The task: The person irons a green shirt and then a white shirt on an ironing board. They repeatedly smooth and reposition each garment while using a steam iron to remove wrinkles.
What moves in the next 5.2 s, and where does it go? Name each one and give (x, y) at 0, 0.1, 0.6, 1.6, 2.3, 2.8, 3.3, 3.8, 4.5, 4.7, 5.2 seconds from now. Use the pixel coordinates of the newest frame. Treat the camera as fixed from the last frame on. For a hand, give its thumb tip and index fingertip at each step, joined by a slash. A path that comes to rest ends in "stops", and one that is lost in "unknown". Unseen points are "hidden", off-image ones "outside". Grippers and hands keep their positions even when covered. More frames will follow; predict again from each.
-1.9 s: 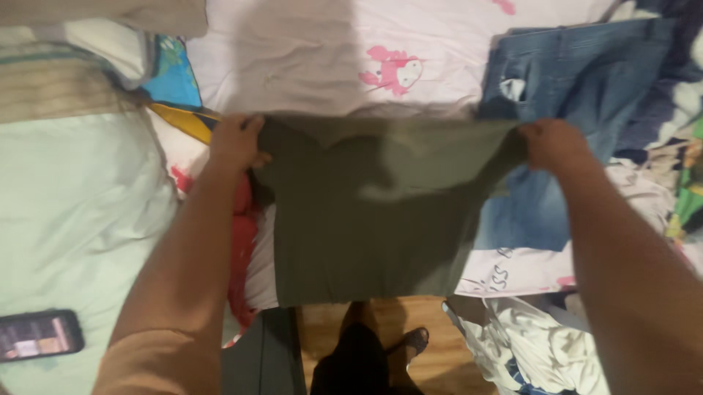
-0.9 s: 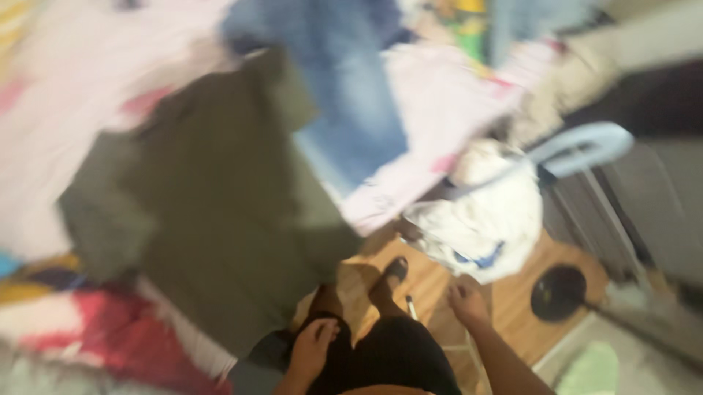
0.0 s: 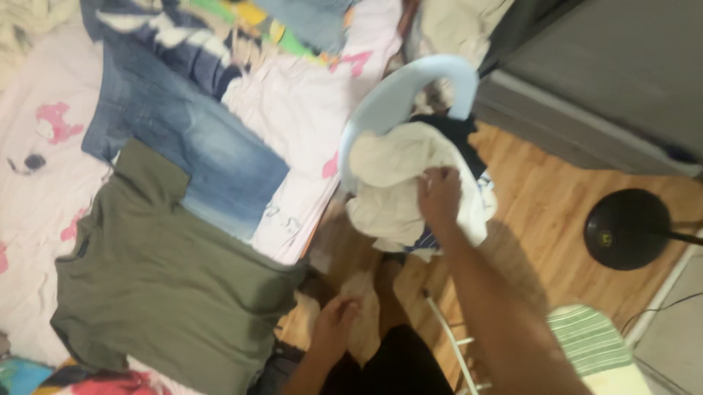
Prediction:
white t-shirt with small logo: (404, 181) (405, 197) (387, 263) outside outside outside outside outside outside outside outside
left hand: (357, 307)/(359, 297) (362, 308)/(353, 282) (370, 369)/(371, 354) outside outside outside outside outside outside/(561, 390) outside outside
right hand: (419, 184)/(427, 177) (408, 220)/(417, 220) (407, 394)/(421, 370) outside outside outside outside outside outside outside outside

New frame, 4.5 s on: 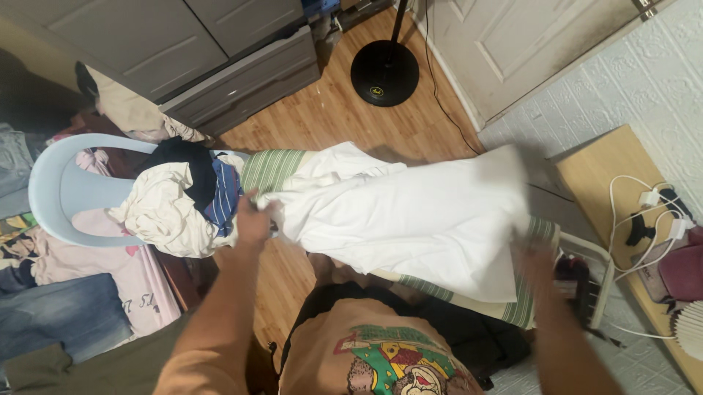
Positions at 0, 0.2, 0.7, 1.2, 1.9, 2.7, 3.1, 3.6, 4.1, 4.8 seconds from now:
white t-shirt with small logo: (401, 219) (394, 221) (395, 223) (421, 244) (409, 223) (432, 188) (404, 233) (411, 151) (398, 207) (389, 225)
left hand: (276, 204)/(259, 192) (287, 221)/(275, 217) (289, 223)/(285, 230) (306, 254)/(302, 257) (306, 254)/(312, 251) (277, 150)/(277, 155) (306, 251)/(308, 251) (265, 91)/(274, 99) (267, 192)/(271, 201) (277, 242)/(265, 244)
right hand: (521, 240)/(530, 234) (491, 271)/(507, 267) (495, 286)/(506, 284) (532, 342)/(569, 337) (590, 260)/(567, 248) (612, 249)/(602, 239) (525, 304)/(515, 301) (582, 194)/(568, 189) (539, 263)/(531, 263) (504, 298)/(516, 303)

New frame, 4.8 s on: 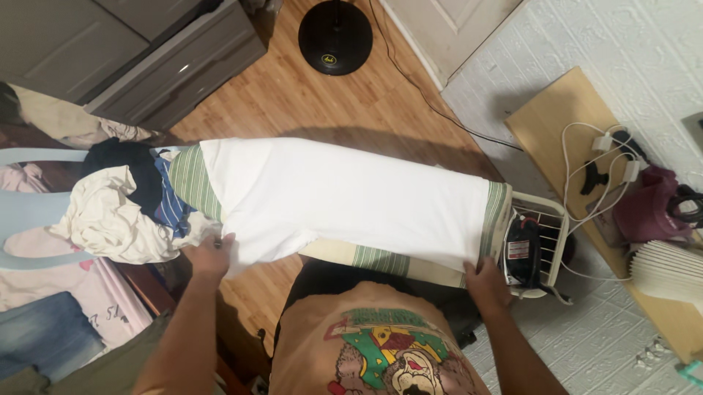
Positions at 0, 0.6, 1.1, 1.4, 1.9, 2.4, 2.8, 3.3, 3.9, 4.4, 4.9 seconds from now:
white t-shirt with small logo: (346, 203) (340, 205) (334, 199) (321, 189) (313, 190) (332, 189) (320, 169) (343, 186) (305, 192) (308, 181) (306, 185)
black and red steam iron: (522, 252) (496, 262) (235, 223) (164, 177) (71, 125) (113, 131) outside (103, 132) (47, 207) (119, 203) (256, 173)
left hand: (232, 235)/(221, 238) (239, 228)/(229, 226) (213, 184)/(206, 191) (192, 167)/(193, 171) (203, 157)/(214, 153) (212, 156)/(221, 154) (216, 147)/(228, 144) (237, 200)/(234, 200) (210, 223)/(201, 226) (308, 226)/(312, 238) (299, 226)/(305, 233)
right hand: (468, 261)/(482, 265) (525, 229)/(534, 248) (413, 251)/(435, 251) (395, 236)/(419, 235) (335, 214)/(360, 212) (259, 197)/(284, 188) (297, 192)/(315, 186) (220, 173)/(249, 167) (362, 229)/(381, 225) (359, 223)/(372, 215) (386, 174)/(401, 184)

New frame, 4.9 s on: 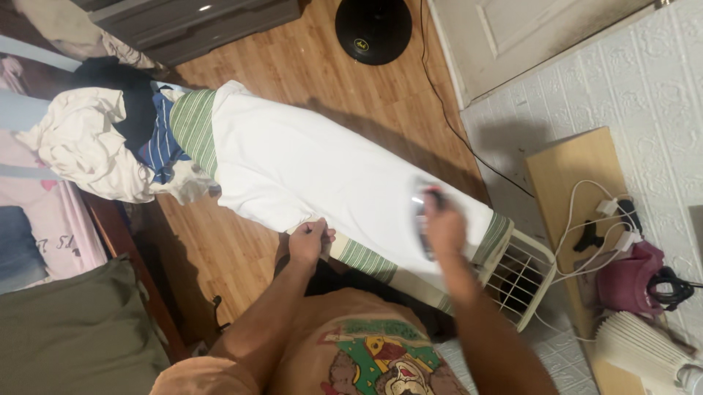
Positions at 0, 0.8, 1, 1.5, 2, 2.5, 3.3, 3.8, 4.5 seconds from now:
white t-shirt with small logo: (341, 181) (333, 182) (338, 184) (343, 186) (354, 175) (386, 191) (361, 183) (355, 192) (384, 193)
black and red steam iron: (431, 217) (332, 224) (329, 225) (387, 242) (300, 161) (257, 98) (481, 225) (526, 282) (573, 274)
left hand: (322, 220)/(325, 229) (309, 221)/(310, 231) (307, 221)/(310, 234) (240, 141)/(215, 136) (240, 125)/(248, 126) (270, 135)/(266, 123) (261, 171)/(256, 178) (257, 197)/(253, 205) (348, 225)/(347, 241)
right hand: (429, 197)/(437, 209) (333, 231)/(354, 229) (334, 233)/(355, 229) (398, 253)/(411, 250) (324, 192)/(344, 198) (279, 151)/(305, 151) (486, 215)/(485, 231) (523, 260)/(516, 280) (392, 263)/(409, 238)

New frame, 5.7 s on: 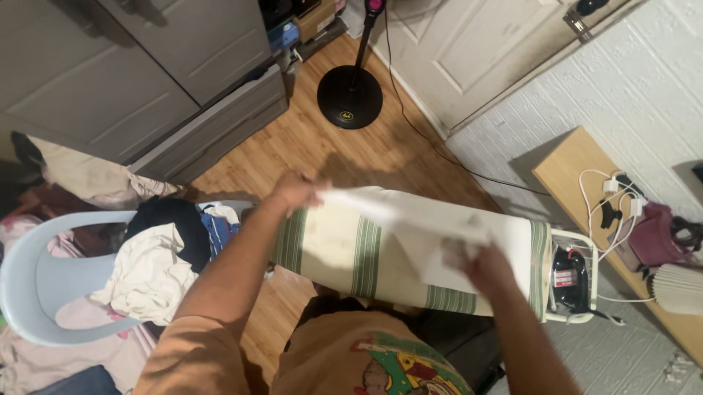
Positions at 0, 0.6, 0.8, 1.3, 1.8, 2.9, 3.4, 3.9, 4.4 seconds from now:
white t-shirt with small logo: (423, 225) (429, 165) (422, 208) (382, 235) (387, 240) (374, 240) stops
black and red steam iron: (569, 280) (569, 280) (569, 280) (569, 280) (569, 280) (487, 273) (484, 244) (510, 268) (487, 252)
left hand: (326, 183)/(318, 179) (315, 202)/(305, 198) (355, 258)/(350, 250) (383, 283)/(381, 273) (378, 300)/(376, 290) (368, 285)/(356, 282) stops
right hand: (458, 255)/(462, 241) (556, 94)/(535, 74) (564, 151)/(541, 128) (496, 260)/(500, 250) (510, 280)/(521, 270) (484, 261)/(481, 272) (484, 228)/(484, 242) (511, 253)/(514, 261) (487, 236)/(480, 248)

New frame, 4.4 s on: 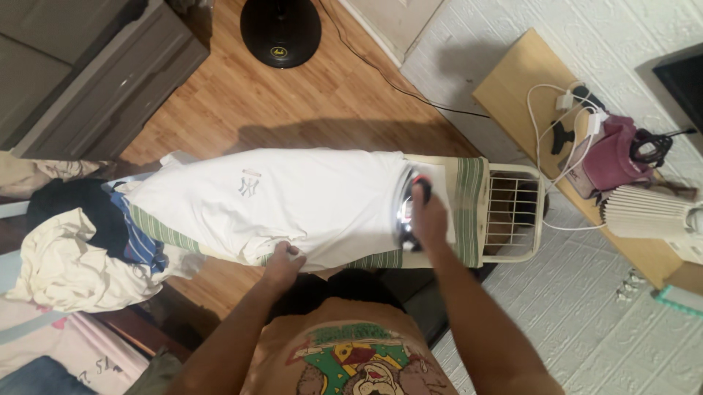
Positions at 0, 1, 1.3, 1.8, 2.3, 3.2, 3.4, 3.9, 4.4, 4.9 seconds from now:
white t-shirt with small logo: (302, 206) (306, 210) (306, 210) (308, 210) (301, 216) (296, 222) (280, 221) (289, 238) (305, 149) (361, 208)
black and red steam iron: (413, 206) (403, 237) (423, 232) (435, 217) (397, 269) (520, 256) (515, 258) (527, 248) stops
left hand: (304, 258)/(293, 252) (310, 262)/(300, 256) (310, 262)/(300, 256) (302, 262)/(287, 256) (318, 274)/(307, 267) (337, 270)/(339, 275) (304, 280)/(305, 272) (249, 330)/(246, 283) (160, 182)/(178, 162) (234, 222)/(241, 216)
right hand: (416, 188)/(414, 201) (399, 225)/(404, 229) (419, 223)/(431, 230) (426, 194)/(438, 200) (398, 266)/(411, 265) (539, 209)/(531, 232) (530, 210)/(527, 232) (427, 175)/(411, 184) (493, 117)/(478, 104) (487, 246)/(482, 236)

